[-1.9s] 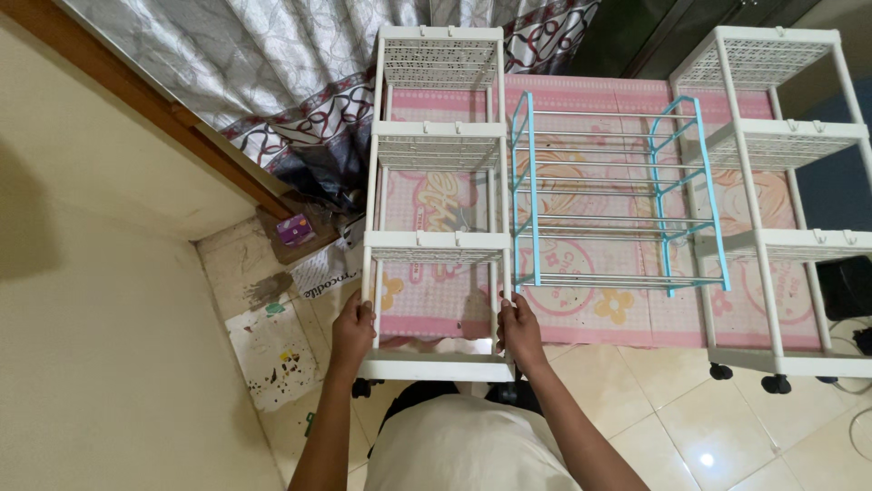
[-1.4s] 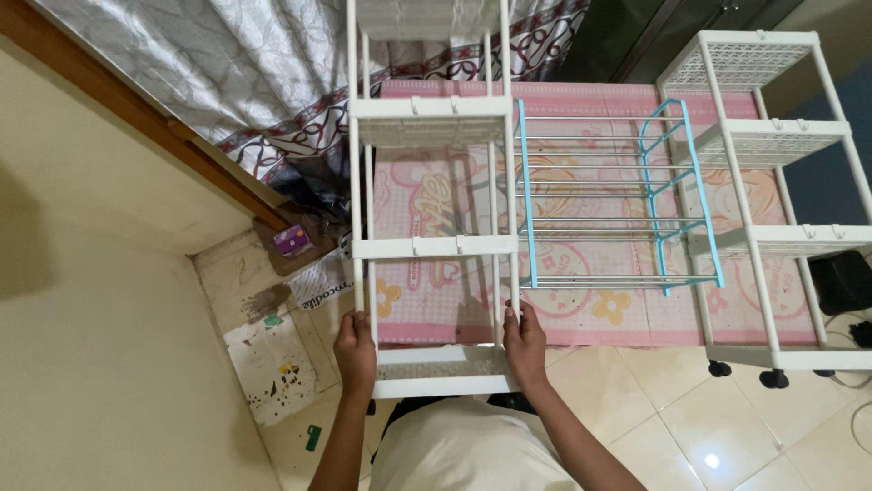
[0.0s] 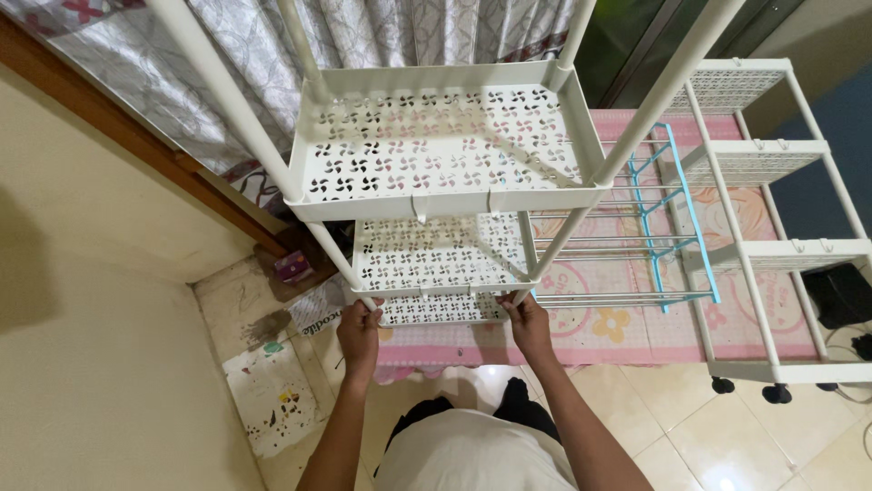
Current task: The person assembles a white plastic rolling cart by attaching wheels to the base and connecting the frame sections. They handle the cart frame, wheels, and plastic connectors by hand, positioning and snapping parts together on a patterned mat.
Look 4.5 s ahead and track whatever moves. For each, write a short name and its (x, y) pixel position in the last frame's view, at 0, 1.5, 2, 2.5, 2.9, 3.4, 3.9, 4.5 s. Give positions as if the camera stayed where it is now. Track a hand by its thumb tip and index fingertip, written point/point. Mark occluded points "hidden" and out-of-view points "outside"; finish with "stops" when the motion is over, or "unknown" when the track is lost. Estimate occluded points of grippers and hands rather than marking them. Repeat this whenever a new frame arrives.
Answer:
white plastic rolling cart: (439, 184) (436, 206) (439, 214) (440, 233) (437, 233) (440, 224) stops
blue shoe rack with metal rods: (620, 218) (620, 218) (620, 218) (620, 218) (620, 218) (620, 218) (636, 216) (662, 194)
black caster wheel: hidden hidden hidden hidden (512, 429) (523, 411) stops
black caster wheel: hidden (367, 417) (371, 426) (374, 438) (374, 430) (378, 418) stops
left hand: (377, 311)/(379, 301) (364, 321)/(369, 316) (370, 328)/(374, 326) (372, 339)/(374, 336) (369, 333)/(370, 330) (437, 337)/(429, 312) (549, 320)/(526, 296) (591, 296)/(580, 260)
right hand: (505, 304)/(507, 299) (502, 324)/(500, 307) (508, 330)/(507, 315) (508, 342)/(507, 329) (501, 336)/(501, 324) (574, 328)/(573, 312) (634, 319)/(627, 298) (658, 294)/(654, 287)

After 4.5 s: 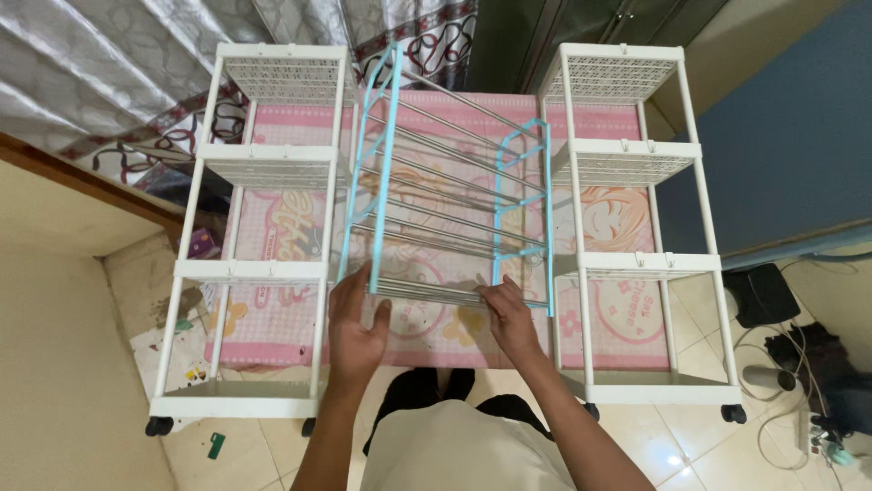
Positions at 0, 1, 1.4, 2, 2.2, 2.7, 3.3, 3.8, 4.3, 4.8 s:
blue shoe rack with metal rods: (450, 198) (487, 173) (514, 167) (569, 164) stops
white plastic rolling cart: (631, 211) (631, 211) (631, 211) (631, 211) (631, 211) (612, 195) (624, 197) (649, 197) (649, 200) (651, 188)
left hand: (384, 305)/(367, 268) (449, 280)/(468, 258) (493, 272)/(520, 243) (537, 275)/(539, 243) (556, 318)/(551, 295) (562, 333)/(549, 312) (611, 326)/(606, 300) (577, 325)/(569, 298) (561, 328)/(553, 303) (667, 303)/(657, 267)
right hand: (487, 298)/(479, 291) (540, 284)/(535, 273) (551, 279)/(549, 267) (617, 305)/(612, 286) (649, 306)/(644, 289) (702, 331)/(714, 305) (692, 336)/(697, 313) (730, 330)/(719, 319) (711, 334)/(717, 313) (679, 329)/(674, 303)

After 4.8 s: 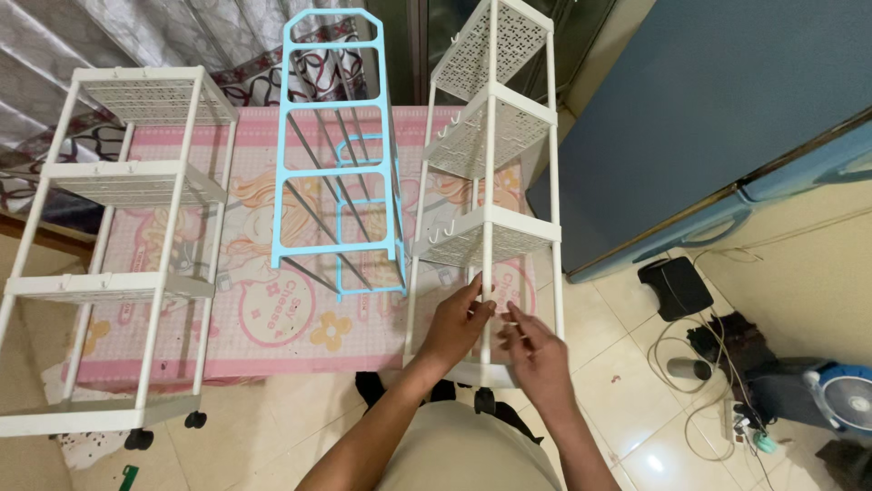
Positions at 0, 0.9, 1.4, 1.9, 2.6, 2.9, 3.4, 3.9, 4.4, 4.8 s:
blue shoe rack with metal rods: (343, 170) (343, 170) (343, 170) (343, 170) (333, 168) (356, 170) (406, 180) (426, 178) (427, 188) (427, 188)
white plastic rolling cart: (490, 191) (512, 185) (515, 186) (525, 190) stops
left hand: (493, 305)/(489, 269) (496, 313)/(487, 277) (499, 320)/(482, 276) (408, 315)/(412, 295) (306, 256)/(282, 217) (333, 273)/(313, 226) (380, 279)/(361, 227) (395, 279)/(371, 237) (366, 320)/(343, 289) (297, 346)/(279, 318)
right hand: (507, 331)/(504, 305) (574, 317)/(578, 290) (579, 315)/(582, 290) (539, 297)/(545, 269) (401, 259)/(412, 228) (434, 267)/(435, 242) (477, 274)/(482, 248) (491, 282)/(509, 251) (465, 306)/(450, 273) (373, 336)/(346, 313)

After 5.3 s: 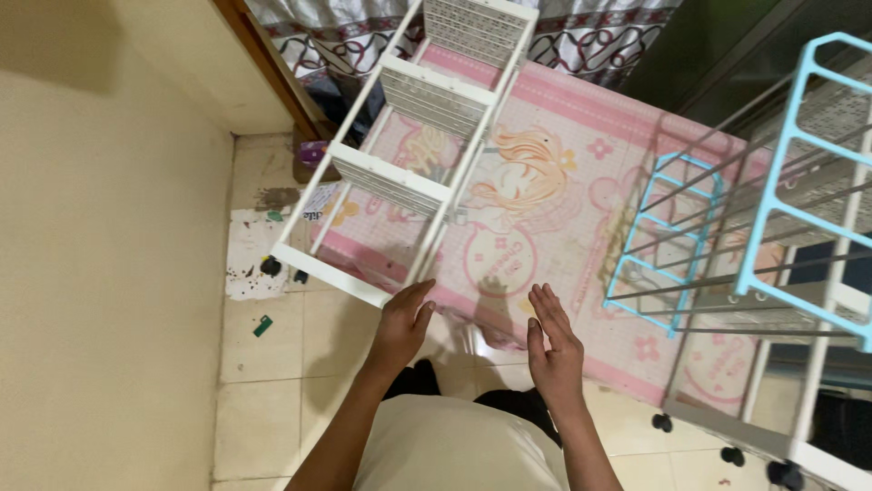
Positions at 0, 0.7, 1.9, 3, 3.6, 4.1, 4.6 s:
white plastic rolling cart: (413, 136) (413, 136) (409, 151) (415, 154) (470, 167) (515, 172) (518, 166)
black caster wheel: (391, 334) (391, 334) (401, 346) (396, 352) (464, 368) (518, 372) (530, 367)
left hand: (432, 303)/(433, 280) (394, 286)/(398, 269) (362, 319)/(375, 295) (313, 265)/(309, 234) (368, 278)/(370, 250) (412, 285)/(413, 255) (462, 320)/(469, 291)
right hand: (533, 320)/(530, 292) (488, 302)/(488, 281) (402, 340)/(410, 354) (432, 302)/(448, 289) (500, 316)/(513, 302) (541, 317)/(553, 305) (524, 357)/(540, 356)

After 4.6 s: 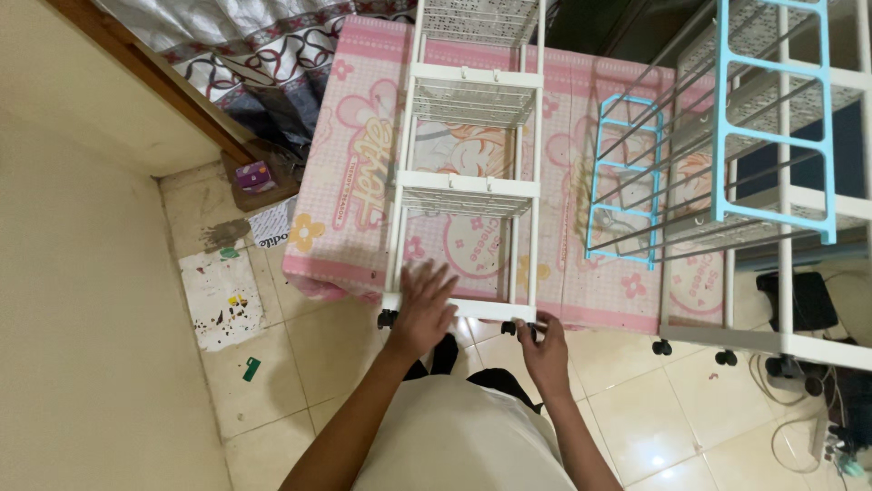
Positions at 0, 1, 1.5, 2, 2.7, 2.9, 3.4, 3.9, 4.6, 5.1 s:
black caster wheel: (531, 331) (511, 333) (503, 325) (454, 306) (313, 250) (308, 243) (325, 221) (335, 218) (337, 214) (326, 204)
left hand: (455, 305)/(455, 276) (460, 322)/(473, 298) (480, 343)/(482, 317) (461, 322)/(452, 299) (315, 259)/(307, 238) (308, 249)/(306, 230) (320, 229)/(322, 209) (329, 228)/(332, 211) (330, 230)/(329, 200) (327, 262)/(330, 233)
right hand: (521, 323)/(535, 317) (506, 337)/(506, 331) (489, 328)/(489, 321) (464, 302)/(463, 281) (341, 261)/(330, 247) (329, 251)/(321, 241) (341, 234)/(339, 220) (345, 235)/(346, 218) (342, 235)/(355, 210) (365, 249)/(367, 229)

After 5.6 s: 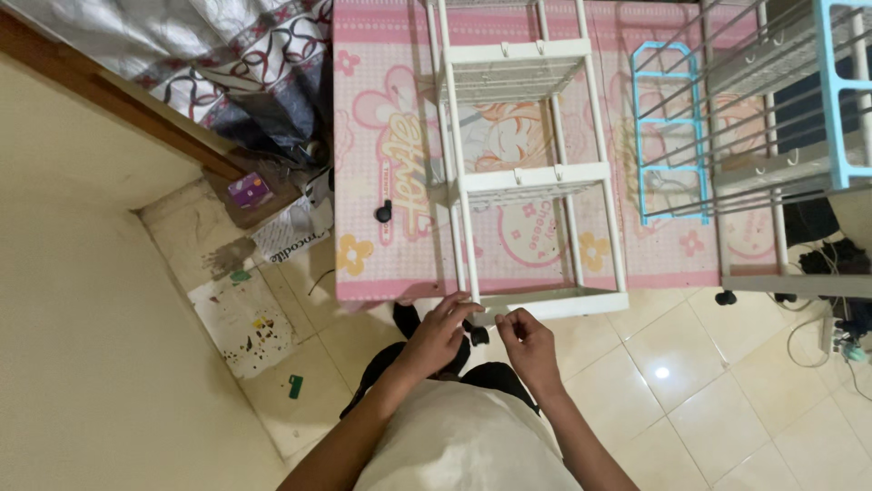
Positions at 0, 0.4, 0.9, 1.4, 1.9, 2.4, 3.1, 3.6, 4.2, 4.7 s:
white plastic rolling cart: (522, 123) (522, 123) (535, 117) (529, 119) (523, 120) (507, 109) stops
black caster wheel: (478, 334) (479, 321) (483, 319) (480, 321) (472, 322) (407, 306) (355, 233) (355, 235) (354, 214) (354, 214)
left hand: (460, 331)/(479, 308) (459, 317)/(481, 291) (449, 313)/(492, 294) (448, 316)/(493, 297) (447, 336)/(468, 307) (410, 318)/(405, 294) (358, 246)/(354, 225) (360, 249)/(357, 229) (363, 257)/(352, 227) (402, 311)/(399, 285)
right hand: (498, 317)/(503, 331) (473, 331)/(488, 317) (479, 313)/(480, 318) (481, 318)/(486, 328) (472, 322)/(458, 328) (415, 292)/(403, 296) (380, 270)/(366, 233) (366, 273)/(368, 238) (396, 282)/(392, 245) (451, 312)/(453, 284)

